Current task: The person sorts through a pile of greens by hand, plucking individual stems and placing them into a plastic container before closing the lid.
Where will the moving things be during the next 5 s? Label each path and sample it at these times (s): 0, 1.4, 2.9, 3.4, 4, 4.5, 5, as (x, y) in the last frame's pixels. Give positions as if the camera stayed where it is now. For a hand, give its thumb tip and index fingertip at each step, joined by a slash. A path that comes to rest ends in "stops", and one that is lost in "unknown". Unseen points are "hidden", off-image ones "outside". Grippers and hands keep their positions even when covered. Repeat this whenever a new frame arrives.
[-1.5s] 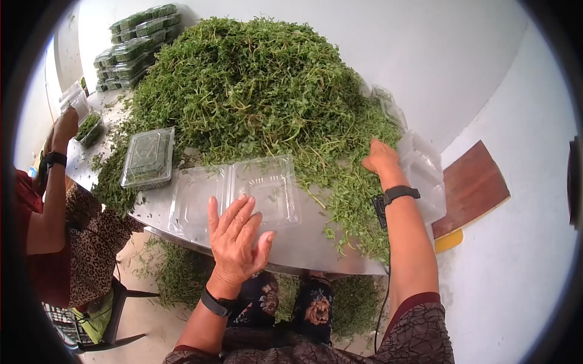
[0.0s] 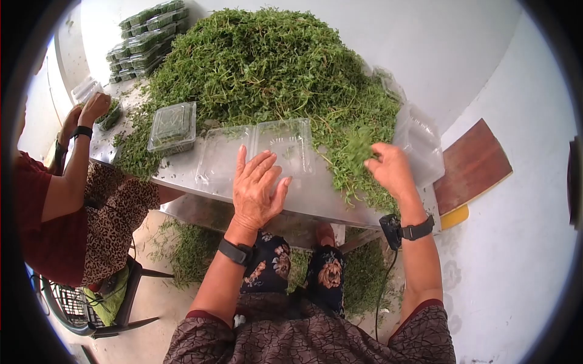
handful of leafy greens: (359, 148) (365, 173) (290, 161) stops
right hand: (363, 165)/(367, 153) (372, 161)/(373, 153) (355, 153)/(354, 151) (358, 174)/(370, 161) (343, 136)/(348, 117) (324, 129)/(333, 108) (348, 128)/(352, 128)

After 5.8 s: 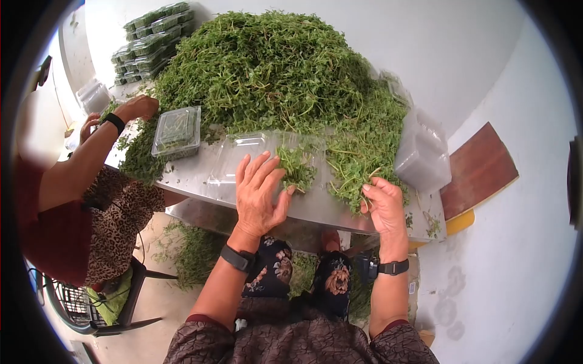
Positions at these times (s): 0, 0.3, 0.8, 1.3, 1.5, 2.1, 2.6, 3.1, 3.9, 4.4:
bunch of long green stems: (363, 185) (361, 190) (359, 195) (357, 196) (357, 196) (356, 195) (356, 194) (356, 193) (366, 191) (345, 174)
left hand: (285, 189)/(281, 170) (287, 187)/(284, 168) (282, 195)/(280, 173) (304, 197)/(305, 173) (294, 195)/(299, 171) (297, 195)/(296, 183) (277, 189)/(285, 184) (305, 201)/(298, 176) (321, 216)/(323, 184) (360, 192)/(341, 153)
right hand: (363, 186)/(360, 186) (359, 192)/(356, 192) (356, 195)/(355, 195) (355, 195)/(353, 196) (355, 195)/(353, 193) (355, 195)/(351, 193) (354, 194)/(351, 192) (354, 195)/(353, 193) (361, 190)/(360, 187) (349, 192)/(349, 183)

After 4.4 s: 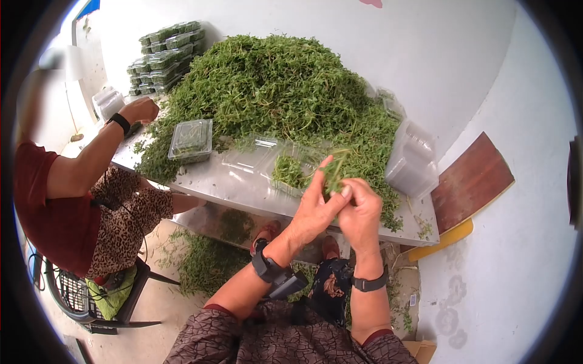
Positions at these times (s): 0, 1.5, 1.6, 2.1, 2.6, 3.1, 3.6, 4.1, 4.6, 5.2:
bunch of long green stems: (334, 175) (315, 212) (316, 215) (323, 224) (328, 222) (309, 222) (303, 226) (301, 227) (300, 230) (298, 231)
left hand: (347, 189)/(332, 159) (301, 185)/(316, 188) (303, 188)/(318, 191) (320, 202)/(334, 205) (347, 221)/(352, 223) (305, 194)/(313, 207) (293, 203)/(304, 210) (293, 206)/(302, 212) (294, 211)/(304, 216) (298, 216)/(308, 222)
right hand: (338, 190)/(338, 183) (372, 240)/(349, 247) (375, 240)/(353, 250) (388, 232)/(373, 248) (389, 225)/(374, 230) (332, 245)/(337, 211) (317, 247)/(325, 212) (322, 246)/(320, 237) (325, 247)/(321, 245) (324, 248)/(321, 246)

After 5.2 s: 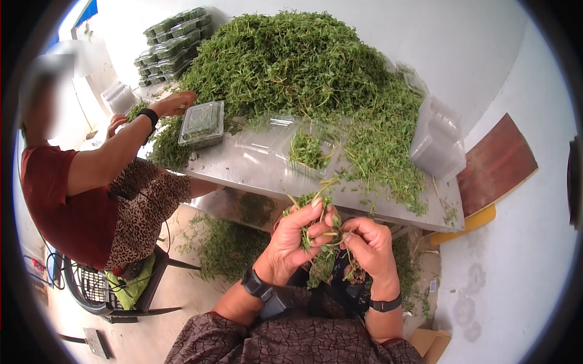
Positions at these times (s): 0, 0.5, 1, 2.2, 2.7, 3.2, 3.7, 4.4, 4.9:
bunch of long green stems: (315, 217) (320, 217) (328, 220) (330, 220) (336, 223) (344, 248) (331, 247) (320, 254) (328, 267)
thin green sprig: hidden hidden hidden hidden hidden (386, 261) (377, 281) (365, 294) (356, 235)
left hand: (314, 200)/(326, 207) (331, 210)/(339, 203) (343, 219)/(349, 214) (350, 221)/(349, 225) (356, 222)/(351, 220) (362, 260)/(358, 257) (348, 256)/(346, 258) (339, 264)/(336, 265) (346, 272)/(342, 268)
right hand: (343, 235)/(341, 232) (351, 233)/(350, 229) (358, 229)/(358, 223) (357, 229)/(355, 229) (360, 220)/(357, 221) (393, 221)/(387, 209) (367, 252)/(355, 240) (350, 266)/(347, 265) (361, 240)/(357, 240)

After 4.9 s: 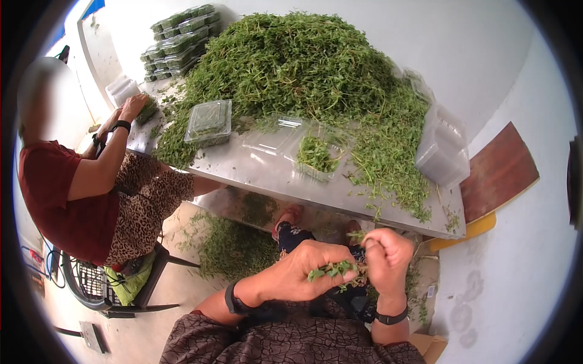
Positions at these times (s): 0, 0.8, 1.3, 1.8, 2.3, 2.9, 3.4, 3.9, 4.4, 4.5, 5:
handful of leafy greens: (316, 154) (316, 154) (316, 154) (326, 145) (336, 155) (336, 145) (324, 150) stops
bunch of long green stems: (335, 270) (330, 117) (337, 138) (335, 139) (342, 143) (340, 142) (328, 146) stops
thin green sprig: (363, 240) (395, 224) (396, 226) (390, 226) (388, 233) (385, 231) (389, 222) (376, 233) (339, 251) stops
left hand: (354, 277)/(350, 272) (351, 119)/(324, 109) (327, 132)/(327, 129) (332, 161)/(341, 152) (331, 150)/(340, 140) (344, 161)/(336, 159) (304, 142)/(304, 137) (346, 231)/(353, 201) (321, 250)/(322, 249) (320, 248)/(322, 247) (324, 248)/(327, 241)
right hand: (368, 245)/(364, 245) (396, 199)/(390, 201) (395, 204)/(389, 206) (391, 205)/(384, 206) (389, 207)/(382, 207) (387, 205)/(381, 207) (390, 203)/(383, 206) (376, 213)/(364, 214) (342, 243)/(343, 243) (335, 242)/(337, 240) (339, 241)/(336, 240)

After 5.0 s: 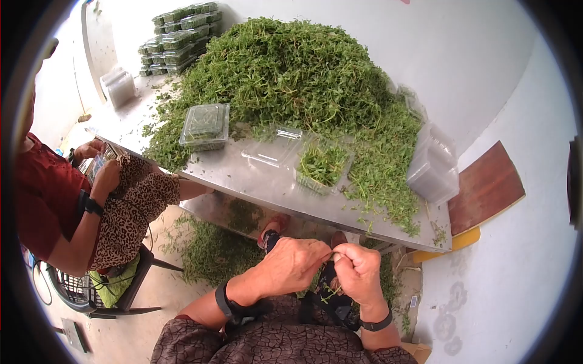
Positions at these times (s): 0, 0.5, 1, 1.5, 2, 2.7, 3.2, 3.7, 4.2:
bunch of long green stems: (325, 159) (325, 159) (325, 159) (325, 159) (325, 159) (325, 153) (320, 156) (319, 159) (312, 160)
thin green sprig: (332, 264) (350, 260) (348, 246) (333, 136) hidden hidden hidden hidden hidden
left hand: (322, 260)/(324, 254) (341, 239)/(344, 250) (349, 255)/(345, 259) (327, 138)/(334, 135) (311, 152)/(327, 135) (313, 186)/(318, 173) (313, 193)/(318, 178) (290, 181)/(297, 158) (294, 180)/(300, 151)
right hand: (336, 255)/(333, 253) (367, 222)/(359, 223) (362, 215)/(355, 215) (352, 137)/(348, 143) (355, 162)/(351, 150) (329, 182)/(328, 164) (325, 171)/(329, 158) (333, 159)/(335, 147) (321, 168)/(322, 158)

